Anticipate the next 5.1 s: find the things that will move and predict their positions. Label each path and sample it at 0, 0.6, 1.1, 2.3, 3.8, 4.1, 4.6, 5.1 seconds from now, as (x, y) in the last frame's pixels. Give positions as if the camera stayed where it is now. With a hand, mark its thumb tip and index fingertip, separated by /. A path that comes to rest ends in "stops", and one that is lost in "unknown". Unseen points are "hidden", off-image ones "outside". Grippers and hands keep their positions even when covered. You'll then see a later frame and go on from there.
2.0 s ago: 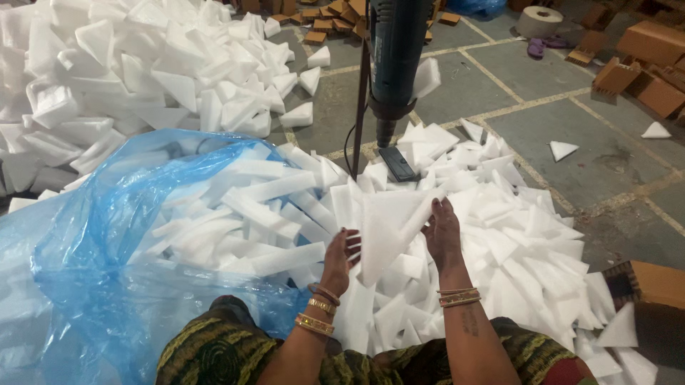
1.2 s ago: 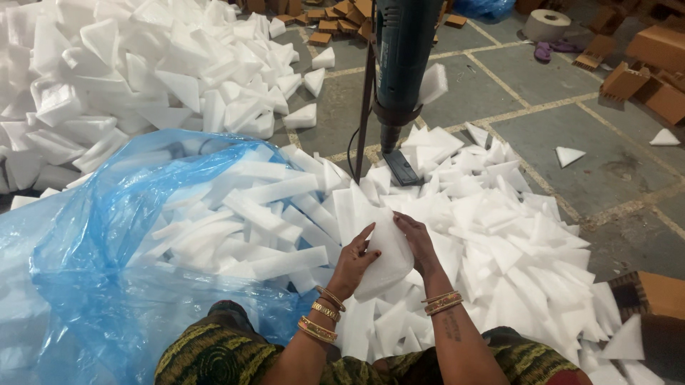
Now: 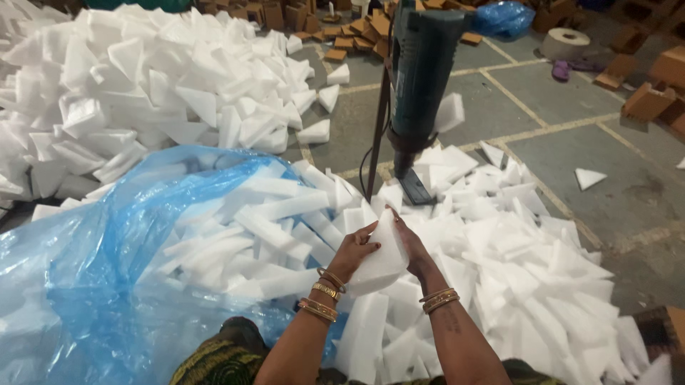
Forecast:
white foam corner protector: (380, 255) (370, 278) (353, 264) (375, 236) (340, 258) (364, 264) (375, 277) (378, 258)
left hand: (380, 245)/(378, 222) (366, 264)/(371, 250) (323, 240)/(339, 239) (382, 230)/(373, 200) (329, 251)/(320, 231) (351, 266)/(348, 235) (373, 285)/(369, 248) (376, 263)/(371, 228)
right hand: (396, 219)/(386, 207) (387, 249)/(378, 234) (353, 269)/(360, 232) (401, 200)/(391, 193) (360, 297)/(346, 273) (397, 248)/(386, 237) (394, 253)/(388, 242) (400, 233)/(388, 222)

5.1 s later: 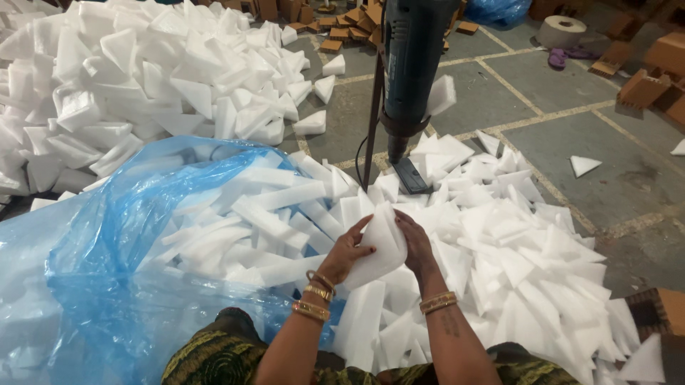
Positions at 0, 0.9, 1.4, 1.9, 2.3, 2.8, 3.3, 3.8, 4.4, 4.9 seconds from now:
white foam corner protector: (379, 246) (376, 255) (375, 273) (378, 282) (376, 265) (367, 259) (368, 256) (171, 73) hidden hidden
white foam strip: hidden hidden hidden hidden (324, 314) (324, 314) (324, 314) (324, 314) (337, 281) (337, 277)
left hand: (376, 250)/(372, 216) (374, 259)/(371, 225) (376, 278)/(373, 239) (378, 285)/(381, 247) (359, 265)/(365, 242) (344, 251)/(349, 236) (344, 251)/(351, 234) (225, 159)/(182, 148) (341, 284)/(329, 274) (330, 305)/(325, 291)
right hand: (400, 221)/(389, 211) (390, 230)/(380, 215) (397, 233)/(378, 220) (402, 231)/(382, 220) (408, 231)/(395, 221) (403, 248)/(388, 231) (401, 243)/(399, 226) (392, 266)/(389, 265) (368, 309)/(385, 281) (373, 301)/(380, 282)

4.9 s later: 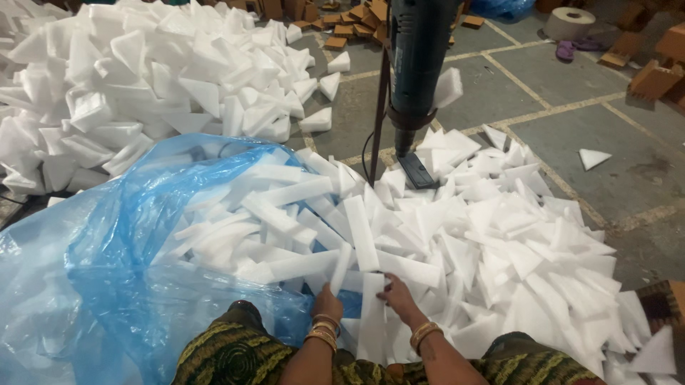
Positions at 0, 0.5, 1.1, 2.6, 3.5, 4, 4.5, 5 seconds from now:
white foam strip: (340, 268) (325, 242) (362, 250) (353, 273) (364, 282) (377, 206) (369, 246) (359, 270)
white foam triangle: hidden hidden (433, 272) (386, 252) (392, 249) (399, 190) (394, 220) (383, 237)
left hand: (334, 297)/(328, 284) (342, 259)/(314, 255) (362, 276)/(360, 263) (355, 259)/(353, 236) (376, 253)/(371, 231) (374, 183)/(384, 182) (370, 219)/(375, 202) (359, 239)/(365, 222)
right hand: (377, 293)/(383, 274) (443, 256)/(463, 243) (428, 279)/(442, 262) (393, 248)/(393, 231) (396, 247)/(392, 231) (404, 186)/(399, 173) (401, 215)/(395, 199) (385, 232)/(381, 215)

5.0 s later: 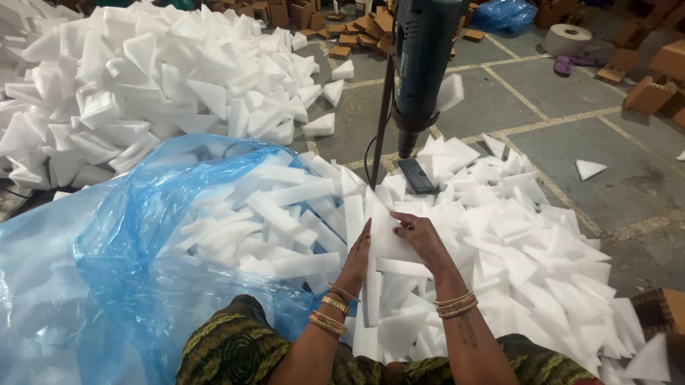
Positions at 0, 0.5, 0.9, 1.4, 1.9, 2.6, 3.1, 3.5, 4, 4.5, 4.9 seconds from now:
white foam strip: (371, 262) (343, 247) (339, 246) (350, 257) (355, 265) (361, 260) (368, 263) (388, 229) (384, 244) (378, 263) (378, 264)
white foam triangle: (391, 235) (361, 258) (361, 261) (367, 278) (369, 286) (379, 286) (385, 286) (405, 261) (403, 262) (395, 280) (395, 282)
white foam triangle: hidden hidden hidden (444, 251) (372, 255) (383, 243) (388, 245) (406, 197) (402, 219) (398, 238) (398, 240)
left hand: (367, 236)/(373, 220) (336, 226)/(344, 226) (336, 229)/(336, 219) (349, 237)/(347, 231) (356, 240)/(349, 226) (360, 241)/(361, 227) (370, 240)/(370, 223) (384, 190)/(389, 182) (380, 218)/(381, 201) (375, 237)/(377, 220) (382, 240)/(376, 220)
right hand: (393, 230)/(389, 214) (377, 264)/(372, 253) (403, 323)/(405, 303) (453, 251)/(459, 240) (382, 267)/(388, 257) (398, 255)/(394, 237) (397, 248)/(396, 225) (414, 201)/(408, 183) (411, 220)/(406, 196) (401, 236)/(395, 214) (413, 227)/(403, 214)

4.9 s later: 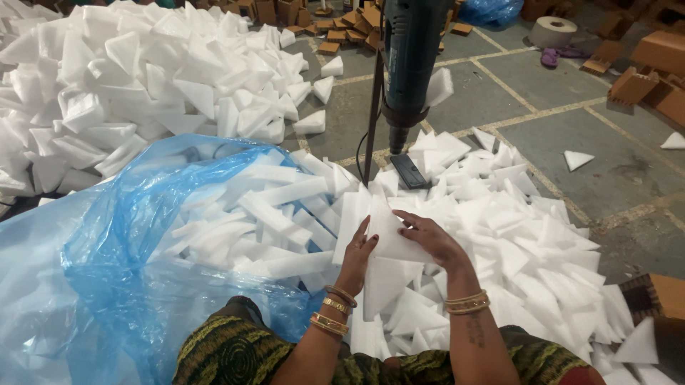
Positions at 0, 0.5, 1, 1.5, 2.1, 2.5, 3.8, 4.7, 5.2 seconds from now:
white foam strip: (374, 262) (382, 273) (404, 246) (394, 267) (394, 273) (391, 250) (379, 262) (381, 266) (364, 239)
white foam triangle: (393, 237) (374, 232) (396, 223) (390, 251) (386, 260) (385, 238) (374, 249) (375, 259) (360, 233)
left hand: (377, 238)/(371, 218) (377, 248)/(405, 245) (366, 242)/(360, 229) (391, 255)/(380, 222) (390, 253)/(383, 226) (387, 227)/(385, 205) (379, 237)/(374, 214) (385, 255)/(386, 224) (354, 229)/(350, 209)
right hand: (408, 224)/(397, 211) (420, 225)/(405, 208) (445, 211)/(443, 203) (411, 221)/(402, 213) (402, 225)/(391, 223) (416, 204)/(391, 204) (392, 224)/(381, 204) (419, 214)/(395, 201) (377, 259)/(374, 228)

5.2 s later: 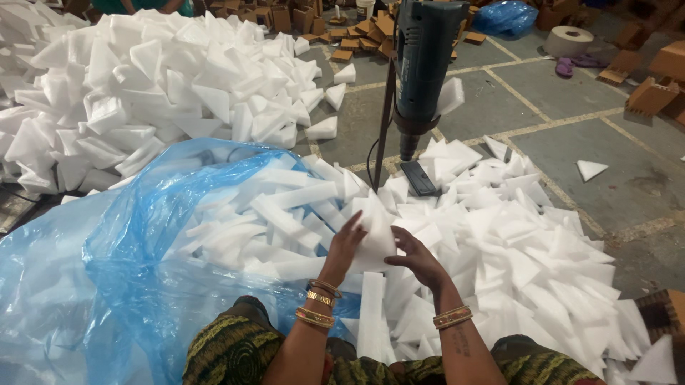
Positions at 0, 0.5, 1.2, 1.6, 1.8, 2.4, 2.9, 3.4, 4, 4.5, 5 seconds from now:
white foam strip: (375, 242) (380, 250) (390, 260) (390, 257) (390, 241) (398, 204) (386, 262) (387, 272) (387, 258) (385, 258) (375, 280)
white foam triangle: (370, 235) (374, 246) (382, 256) (383, 253) (384, 237) (391, 202) (381, 259) (382, 267) (389, 245) (388, 245) (378, 268)
left hand: (365, 231)/(361, 211) (367, 241)/(359, 213) (384, 262)/(382, 228) (384, 256)/(382, 222) (382, 238)/(382, 209) (390, 192)/(390, 168) (382, 260)/(380, 227) (382, 255)/(384, 234) (361, 247)/(358, 242) (355, 241)/(349, 242) (352, 264)/(333, 269)
right hand: (386, 261)/(384, 231) (408, 231)/(397, 219) (406, 237)/(399, 224) (407, 228)/(398, 219) (416, 208)/(397, 204) (429, 170)/(402, 169) (401, 225)/(386, 217) (411, 226)/(388, 221) (416, 228)/(412, 219) (420, 229)/(415, 221) (417, 243)/(410, 243)

